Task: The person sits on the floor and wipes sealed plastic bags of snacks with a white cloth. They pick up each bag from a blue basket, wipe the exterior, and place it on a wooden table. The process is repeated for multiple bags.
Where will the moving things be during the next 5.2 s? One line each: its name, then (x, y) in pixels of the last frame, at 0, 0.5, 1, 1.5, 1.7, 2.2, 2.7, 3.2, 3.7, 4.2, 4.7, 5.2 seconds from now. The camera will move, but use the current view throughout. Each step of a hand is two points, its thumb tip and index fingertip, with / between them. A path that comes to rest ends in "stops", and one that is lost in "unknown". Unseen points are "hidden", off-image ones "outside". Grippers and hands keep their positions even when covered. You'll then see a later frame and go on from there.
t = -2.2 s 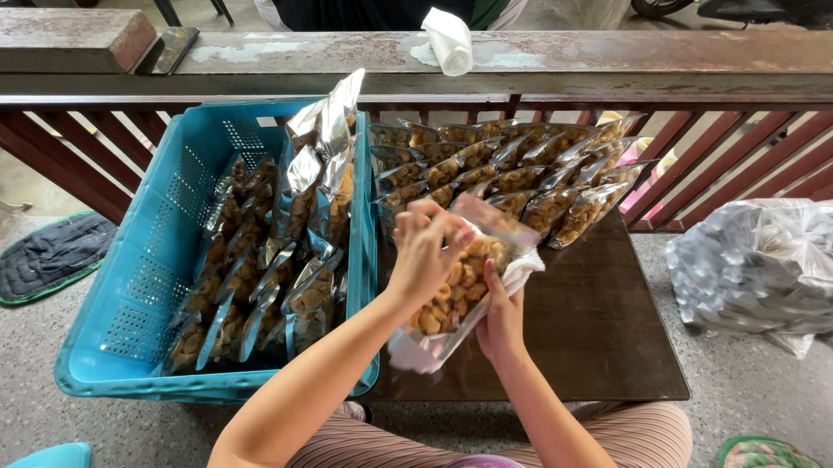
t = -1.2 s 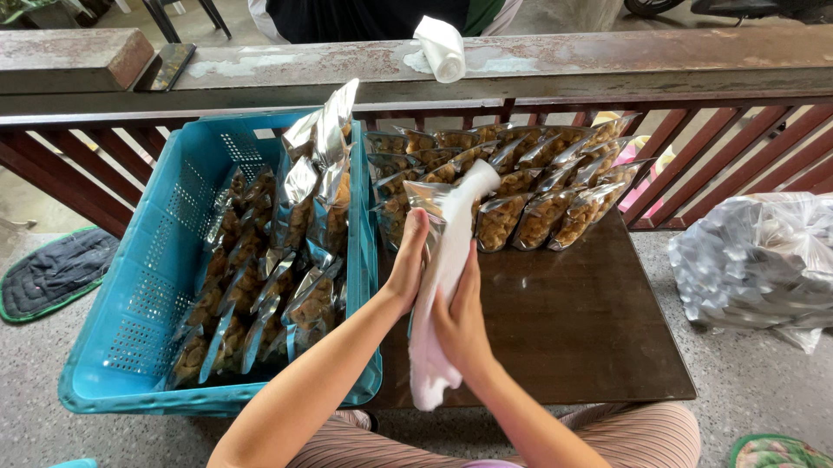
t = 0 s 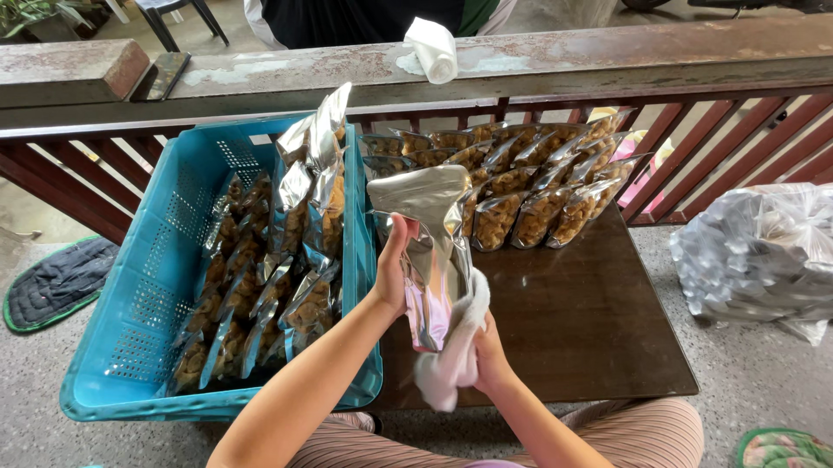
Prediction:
white cloth: (456, 344) (467, 274) (455, 254) (475, 349) (547, 372) (518, 333) (510, 329) (510, 323) (503, 326) (464, 289) (479, 299) (498, 315)
snack pouch: (427, 254) (447, 236) (438, 228) (435, 254) (450, 267) (483, 311) (484, 299) (483, 275) (484, 255) stops
snack pouch: hidden hidden hidden hidden hidden (449, 302) (452, 275) (443, 269) (427, 281) stops
left hand: (393, 221)/(427, 224) (434, 219)/(442, 202) (417, 213)/(436, 204) (390, 206)/(432, 208) (426, 220)/(456, 226) (458, 281)/(465, 275) (453, 310)/(460, 291) (456, 315)/(460, 292) (478, 315)/(485, 280) (468, 252)/(475, 253) (458, 239)/(455, 254) (419, 232)/(415, 235)
right hand: (469, 328)/(465, 299) (449, 325)/(443, 299) (432, 254)/(468, 218) (502, 349)/(500, 331) (526, 339)/(532, 298) (516, 294)/(506, 283) (506, 270)/(497, 264) (512, 270)/(508, 244) (532, 301)/(529, 272) (491, 297)/(497, 272) (526, 299)/(522, 299) (517, 312)/(495, 298)

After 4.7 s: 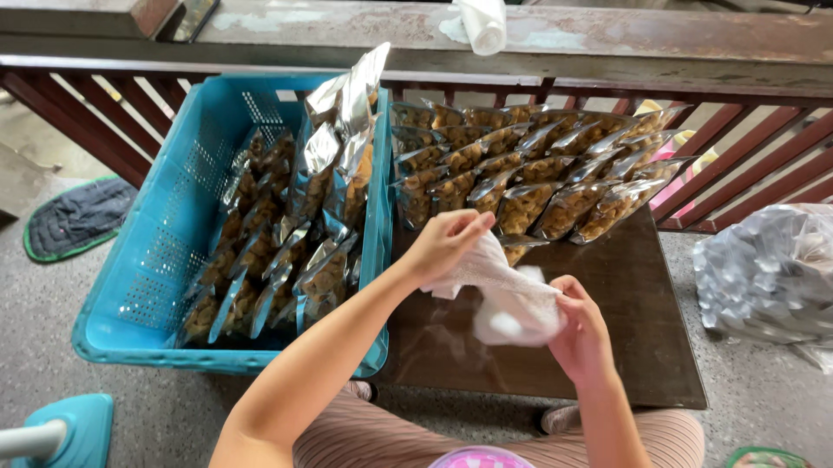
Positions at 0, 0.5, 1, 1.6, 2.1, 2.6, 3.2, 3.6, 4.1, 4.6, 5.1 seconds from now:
white cloth: (501, 289) (519, 307) (472, 221) (319, 207) (459, 147) (549, 254) (514, 331) (556, 289) (564, 264) (542, 302) (525, 295)
snack pouch: (325, 274) (325, 274) (325, 274) (314, 270) (371, 195) (496, 300) (454, 294) (449, 318) (453, 322) (451, 297) (455, 301)
left hand: (489, 221)/(481, 236) (447, 208)/(440, 211) (455, 266)/(456, 264) (461, 266)/(474, 258) (455, 204)/(446, 187) (498, 253)/(515, 237) (486, 232)/(483, 226) (500, 272)/(500, 271) (505, 292)/(503, 285) (493, 246)/(483, 239) (490, 234)/(479, 231)
right hand: (551, 294)/(548, 293) (539, 306)/(516, 287) (453, 254)/(460, 210) (334, 240)/(332, 224) (480, 159)/(478, 132) (567, 236)/(564, 214) (548, 298)/(523, 290) (562, 319)/(557, 248) (542, 282)/(572, 242) (594, 309)/(566, 288) (531, 269)/(530, 247)

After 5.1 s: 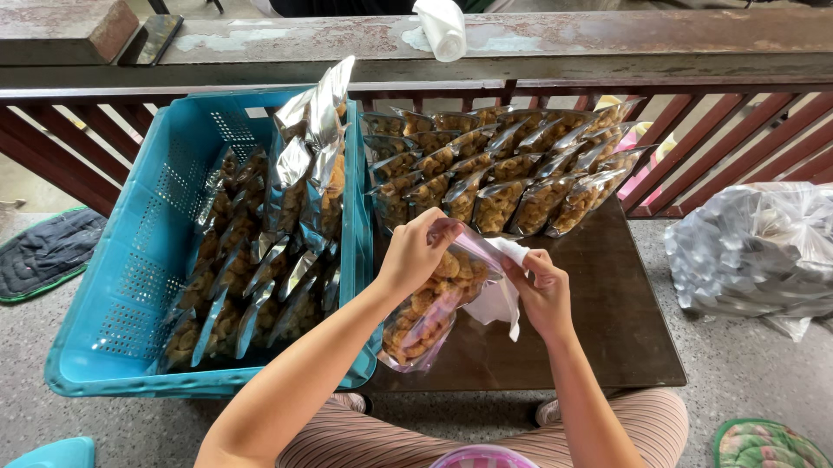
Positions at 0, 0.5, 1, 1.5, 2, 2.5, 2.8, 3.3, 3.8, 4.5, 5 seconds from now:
white cloth: (500, 286) (471, 301) (499, 296) (457, 291) (483, 271) (479, 282) (473, 295) (478, 281) (469, 298) (527, 238) (477, 267)
snack pouch: (436, 299) (427, 305) (421, 299) (408, 312) (436, 296) (425, 306) (420, 309) (417, 305) (422, 303) (433, 277) (419, 301)
left hand: (462, 231)/(452, 229) (465, 231)/(453, 234) (451, 231)/(441, 227) (447, 237)/(440, 233) (454, 227)/(469, 229) (449, 228)/(464, 225) (446, 227)/(457, 225) (444, 233)/(460, 223) (450, 223)/(448, 228) (417, 196)/(432, 204) (432, 226)/(446, 208)
right hand: (503, 261)/(501, 241) (483, 262)/(484, 245) (514, 259)/(508, 253) (464, 274)/(476, 247) (494, 241)/(498, 229) (471, 252)/(460, 230) (461, 252)/(456, 230) (467, 254)/(456, 229) (486, 276)/(484, 257) (581, 206)/(564, 194) (453, 227)/(458, 215)

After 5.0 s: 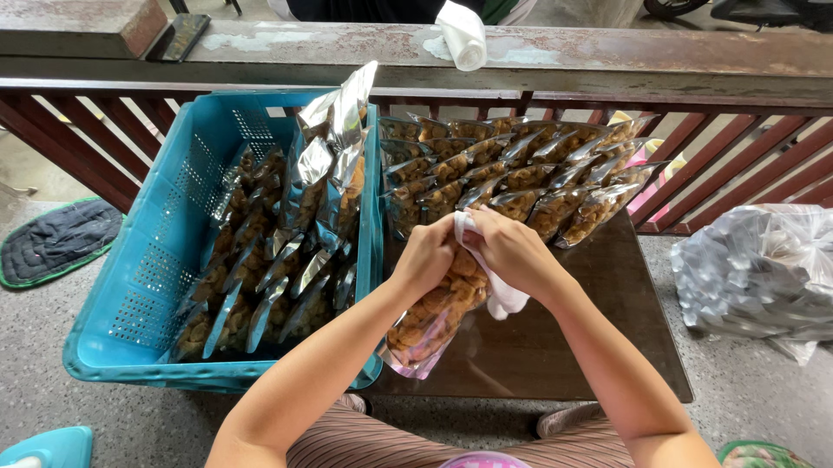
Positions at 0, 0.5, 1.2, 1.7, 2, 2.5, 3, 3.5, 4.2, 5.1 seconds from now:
white cloth: (495, 276) (500, 304) (494, 320) (492, 311) (443, 327) (489, 249) (499, 240) (474, 248) (485, 277) (438, 327)
snack pouch: (436, 307) (438, 301) (440, 311) (454, 285) (484, 255) (439, 298) (446, 290) (446, 247) (446, 243) (454, 211)
left hand: (453, 233)/(466, 216) (464, 226)/(465, 226) (466, 223)/(471, 226) (427, 196)/(440, 210) (474, 218)/(464, 197) (434, 203)/(466, 202) (436, 205)/(466, 200) (415, 196)/(457, 196) (429, 210)/(454, 195) (423, 193)/(428, 186)
right hand: (473, 235)/(477, 223) (493, 262)/(492, 246) (507, 279)/(505, 268) (498, 279)/(463, 262) (518, 264)/(494, 248) (452, 247)/(456, 200) (462, 242)/(471, 201) (460, 250)/(486, 211) (451, 227)/(480, 183) (488, 289)/(488, 269)

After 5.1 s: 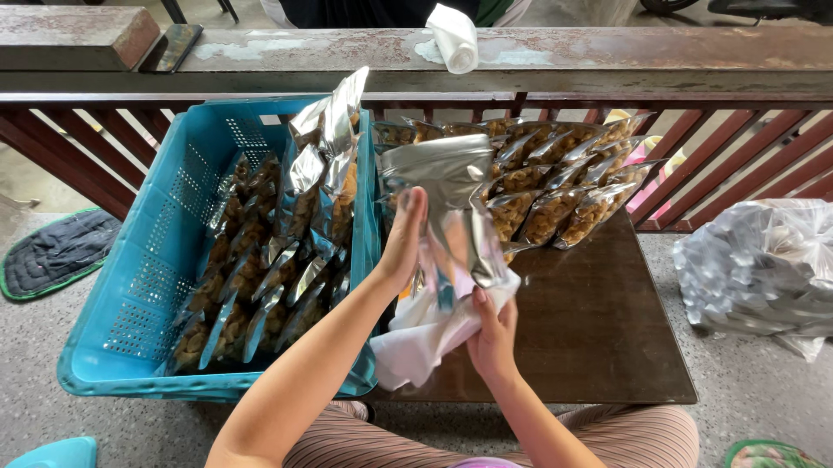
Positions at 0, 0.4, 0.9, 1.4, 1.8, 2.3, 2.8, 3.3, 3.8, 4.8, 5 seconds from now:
white cloth: (432, 331) (471, 289) (466, 260) (474, 302) (555, 350) (496, 375) (561, 348) (547, 335) (537, 336) (489, 299) (494, 302)
snack pouch: (512, 252) (512, 252) (512, 252) (512, 252) (512, 252) (512, 252) (512, 252) (512, 252) (503, 261) (481, 230) (481, 230)
snack pouch: (445, 214) (444, 234) (429, 252) (441, 235) (475, 262) (544, 303) (603, 275) (544, 251) (521, 231) stops
snack pouch: hidden hidden hidden hidden hidden (426, 274) (430, 307) (439, 252) (443, 240) (425, 231) (425, 231)
left hand: (412, 197)/(420, 189) (402, 194)/(437, 194) (448, 222)/(452, 203) (409, 195)/(429, 187) (466, 225)/(483, 216) (512, 306)/(514, 258) (426, 301)/(433, 274) (429, 235)/(428, 233) (448, 236)/(426, 211) (512, 278)/(501, 271) (529, 261)/(522, 257)
right hand: (481, 293)/(482, 271) (420, 334)/(422, 290) (443, 242)/(475, 203) (459, 324)/(487, 288) (542, 306)/(565, 289) (513, 332)/(526, 297) (578, 294)/(599, 276) (527, 267)/(549, 243) (510, 283)/(532, 257) (547, 274)/(551, 263) (530, 290)/(541, 258)

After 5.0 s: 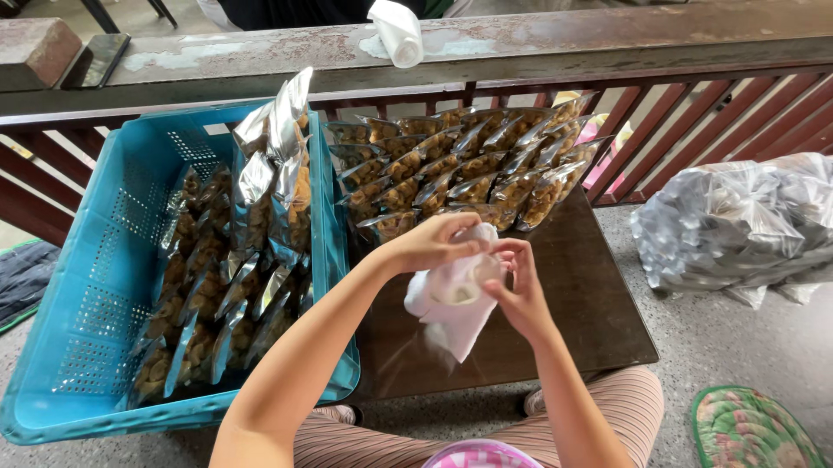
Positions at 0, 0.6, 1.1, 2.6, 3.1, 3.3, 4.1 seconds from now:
white cloth: (456, 292) (446, 281) (485, 316) (486, 305) (491, 282) (502, 287) (472, 245)
snack pouch: (293, 202) (293, 202) (287, 187) (420, 286) (419, 291) (416, 293) (425, 304)
left hand: (484, 249)/(478, 245) (411, 178)/(385, 169) (256, 163)/(260, 156) (462, 224)/(441, 225) (446, 231)/(434, 223) (438, 221)/(429, 214) (443, 223)/(448, 221)
right hand: (488, 276)/(497, 244) (532, 292)/(521, 268) (469, 285)/(461, 264) (483, 261)/(478, 249) (479, 281)/(490, 248) (512, 267)/(513, 248) (474, 244)/(467, 228)

